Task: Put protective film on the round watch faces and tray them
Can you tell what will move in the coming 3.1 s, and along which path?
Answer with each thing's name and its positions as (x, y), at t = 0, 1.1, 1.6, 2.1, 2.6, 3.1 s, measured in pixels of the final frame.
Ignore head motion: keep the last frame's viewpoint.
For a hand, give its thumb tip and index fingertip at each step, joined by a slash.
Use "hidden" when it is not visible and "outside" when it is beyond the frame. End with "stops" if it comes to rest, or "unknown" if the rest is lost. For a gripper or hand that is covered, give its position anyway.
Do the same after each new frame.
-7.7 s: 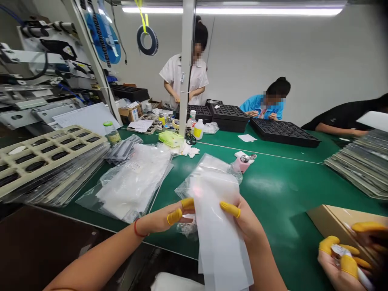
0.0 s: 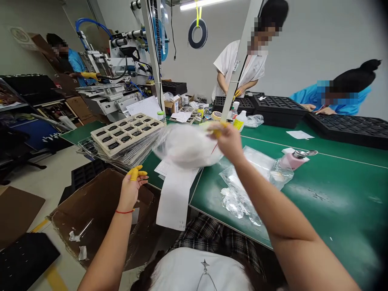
large zip bag of white sheets: (188, 145) hidden hidden (231, 148) (243, 184) (246, 182)
long white paper sheet: (176, 196) (176, 154) (177, 159) (172, 154) (174, 153) hidden
stack of white papers: (165, 168) (165, 168) (191, 158) (185, 152) (186, 149) (184, 141)
left hand: (141, 171)/(144, 167) (169, 147)/(167, 142) (198, 175)/(200, 166) (194, 163)/(195, 157) (202, 157)/(200, 153) (182, 136)/(186, 131)

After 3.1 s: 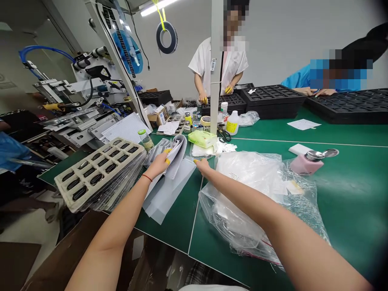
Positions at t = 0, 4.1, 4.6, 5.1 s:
large zip bag of white sheets: (255, 202) (251, 192) (240, 193) (267, 122)
stack of white papers: (168, 167) (190, 206) stops
right hand: (193, 159)/(195, 159) (256, 241)/(252, 242) (293, 267)/(277, 224) outside

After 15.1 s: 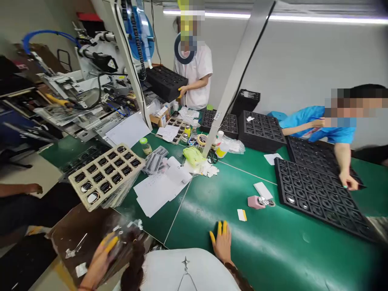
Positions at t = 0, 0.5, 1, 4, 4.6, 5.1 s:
stack of white papers: (162, 186) (162, 186) (156, 178) (160, 174) stops
left hand: (117, 233)/(117, 233) (152, 209)/(152, 200) (166, 184)/(168, 177) (179, 168)/(179, 165) (200, 153)/(199, 151) (200, 145)/(200, 143)
right hand: (212, 228)/(214, 220) (204, 188)/(207, 185) (175, 170)/(176, 168) (247, 258)/(241, 252) outside outside

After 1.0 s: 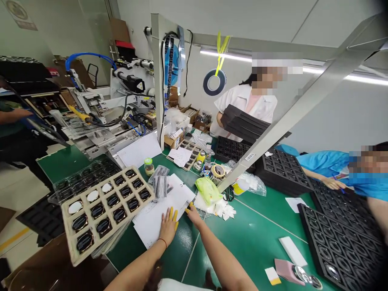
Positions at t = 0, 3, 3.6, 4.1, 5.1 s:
light green wipes packet: (208, 191) (208, 191) (211, 189) (210, 188) (199, 179)
left hand: (174, 222)/(176, 211) (196, 208)/(195, 204) (217, 188)/(216, 184) (219, 179)/(218, 175) (213, 148)/(211, 148)
right hand: (186, 205)/(188, 202) outside outside outside outside

